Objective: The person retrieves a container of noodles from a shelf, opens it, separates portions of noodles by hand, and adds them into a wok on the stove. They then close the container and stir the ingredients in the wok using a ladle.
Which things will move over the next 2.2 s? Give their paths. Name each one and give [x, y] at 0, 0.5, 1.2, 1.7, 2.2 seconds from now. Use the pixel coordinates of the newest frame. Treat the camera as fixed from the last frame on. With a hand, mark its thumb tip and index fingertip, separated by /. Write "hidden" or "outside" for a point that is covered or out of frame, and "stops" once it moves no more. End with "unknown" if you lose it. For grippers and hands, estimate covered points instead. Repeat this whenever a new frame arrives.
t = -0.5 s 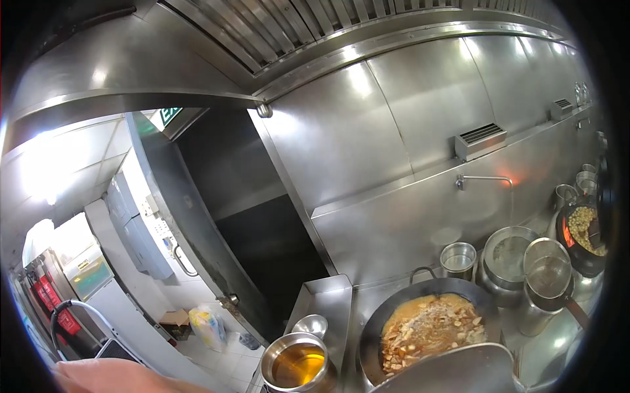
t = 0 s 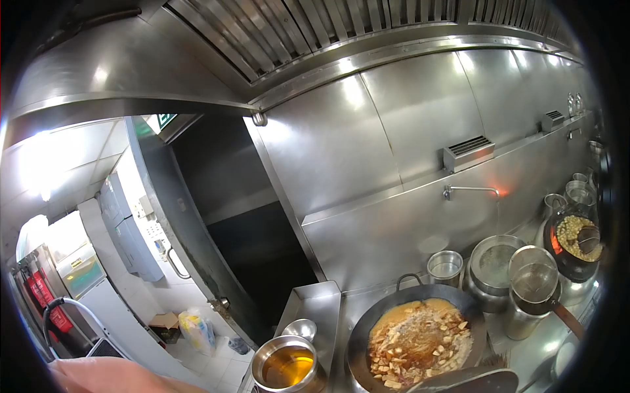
long steel ladle with wooden handle: [468, 382] [502, 315] [541, 245] [466, 269] [494, 272]
left hand: [198, 359]/[164, 333] [177, 367]/[136, 334] unknown

